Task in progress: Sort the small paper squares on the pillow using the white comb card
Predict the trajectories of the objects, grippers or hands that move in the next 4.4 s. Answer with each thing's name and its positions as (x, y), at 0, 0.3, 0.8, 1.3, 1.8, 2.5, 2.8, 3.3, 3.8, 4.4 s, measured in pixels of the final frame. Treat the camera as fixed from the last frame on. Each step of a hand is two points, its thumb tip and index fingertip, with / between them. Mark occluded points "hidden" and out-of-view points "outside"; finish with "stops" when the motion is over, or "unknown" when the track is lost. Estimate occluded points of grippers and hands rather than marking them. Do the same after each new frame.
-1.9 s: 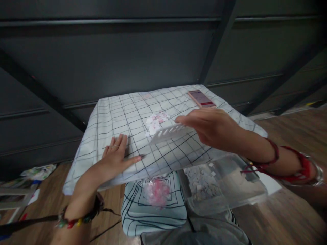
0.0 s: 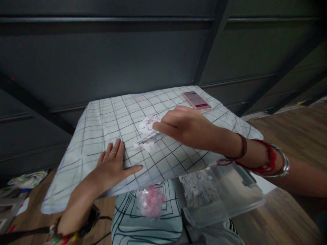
white slotted comb card: (151, 137) (147, 154) (163, 182) (173, 123) (169, 136) (186, 154) (187, 157) (184, 156) (183, 172) (164, 132)
left hand: (141, 166)/(122, 143) (138, 171)/(119, 146) (135, 183)/(117, 151) (151, 158)/(131, 137) (153, 163)/(130, 140) (156, 167)/(135, 143) (156, 167)/(135, 143) unknown
right hand: (163, 126)/(158, 130) (160, 140)/(155, 142) (190, 166)/(173, 163) (195, 116)/(178, 115) (198, 126)/(183, 129) (222, 138)/(202, 140) (223, 141)/(205, 141) (216, 137)/(199, 139) (222, 155)/(201, 156) (189, 121)/(171, 123)

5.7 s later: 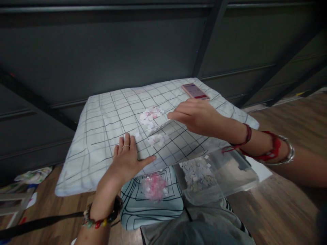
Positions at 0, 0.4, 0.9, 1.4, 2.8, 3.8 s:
white slotted comb card: (160, 127) (154, 129) (154, 152) (162, 160) (172, 117) (182, 130)
left hand: (155, 155)/(132, 136) (145, 158)/(123, 139) (138, 175)/(117, 146) (137, 180)/(120, 146) (147, 154)/(128, 138) (149, 153)/(129, 139)
right hand: (181, 114)/(170, 119) (170, 118)/(164, 122) (177, 138)/(166, 139) (191, 145)/(176, 146) (192, 105)/(178, 108) (211, 113)/(192, 117)

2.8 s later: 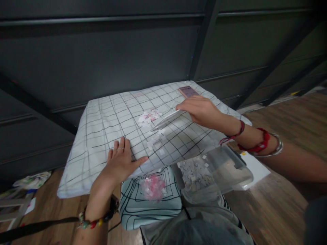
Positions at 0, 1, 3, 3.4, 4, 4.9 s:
white slotted comb card: (169, 120) (178, 132) (218, 140) (195, 115) (167, 119) (165, 146)
right hand: (187, 108)/(174, 111) (204, 115)/(187, 119) (252, 130)/(233, 132) (216, 108)/(201, 108) (182, 111)/(171, 112) (178, 135)/(173, 137)

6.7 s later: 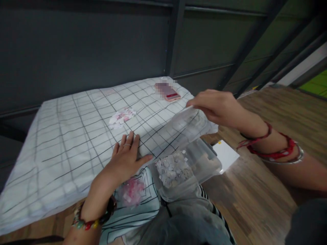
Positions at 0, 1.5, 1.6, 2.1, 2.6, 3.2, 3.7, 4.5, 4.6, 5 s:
white slotted comb card: (176, 123) (139, 115) (142, 117) (155, 127) (150, 121) (158, 130) (163, 142) (161, 134) (162, 132) (157, 141)
pile of small white and pink paper squares: (122, 118) (119, 125) (119, 126) (121, 125) stops
left hand: (149, 154)/(136, 135) (126, 148)/(110, 136) (126, 148)/(110, 136) (132, 149)/(113, 137) stops
right hand: (195, 107)/(181, 108) (160, 103)/(149, 109) (165, 104)/(152, 109) (177, 112)/(165, 116) (171, 110)/(160, 116) (178, 116)/(168, 119) (183, 129)/(174, 133) (188, 119)/(174, 123) (188, 117)/(174, 120) (180, 129)/(169, 132)

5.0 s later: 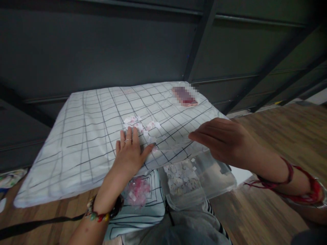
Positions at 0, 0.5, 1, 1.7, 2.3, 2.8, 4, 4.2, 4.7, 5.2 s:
white slotted comb card: (176, 145) (178, 142) (173, 142) (177, 141) (179, 138) (182, 138) (180, 142) stops
left hand: (152, 144)/(136, 128) (143, 146)/(133, 130) (138, 147)/(128, 131) (156, 150)/(141, 127) (157, 150)/(142, 126) (157, 151)/(142, 127) (152, 154)/(158, 149) (153, 156)/(159, 153) (152, 157)/(159, 154) (143, 154)/(145, 141)
right hand: (203, 136)/(190, 138) (203, 134)/(191, 134) (200, 135)/(187, 135) (203, 133)/(191, 134) (208, 131)/(194, 132) (212, 129)/(195, 129) (209, 134)/(195, 135) (209, 132)/(194, 133) (205, 135)/(193, 135) (210, 135)/(194, 135)

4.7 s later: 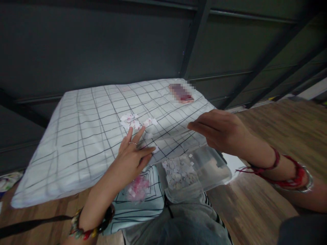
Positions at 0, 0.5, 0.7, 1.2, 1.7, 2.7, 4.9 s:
white slotted comb card: (175, 136) (177, 137) (172, 141) (185, 137) (186, 152) (167, 131) (167, 132)
left hand: (150, 153)/(157, 150) (141, 150)/(143, 138) (140, 152)/(137, 136) (150, 156)/(144, 129) (151, 155)/(146, 129) (148, 183)/(151, 187) (144, 154)/(133, 141)
right hand: (200, 129)/(189, 130) (205, 129)/(190, 129) (199, 131)/(185, 134) (207, 124)/(193, 131) (209, 148)/(194, 144) (178, 143)/(172, 141) (180, 140)/(172, 139)

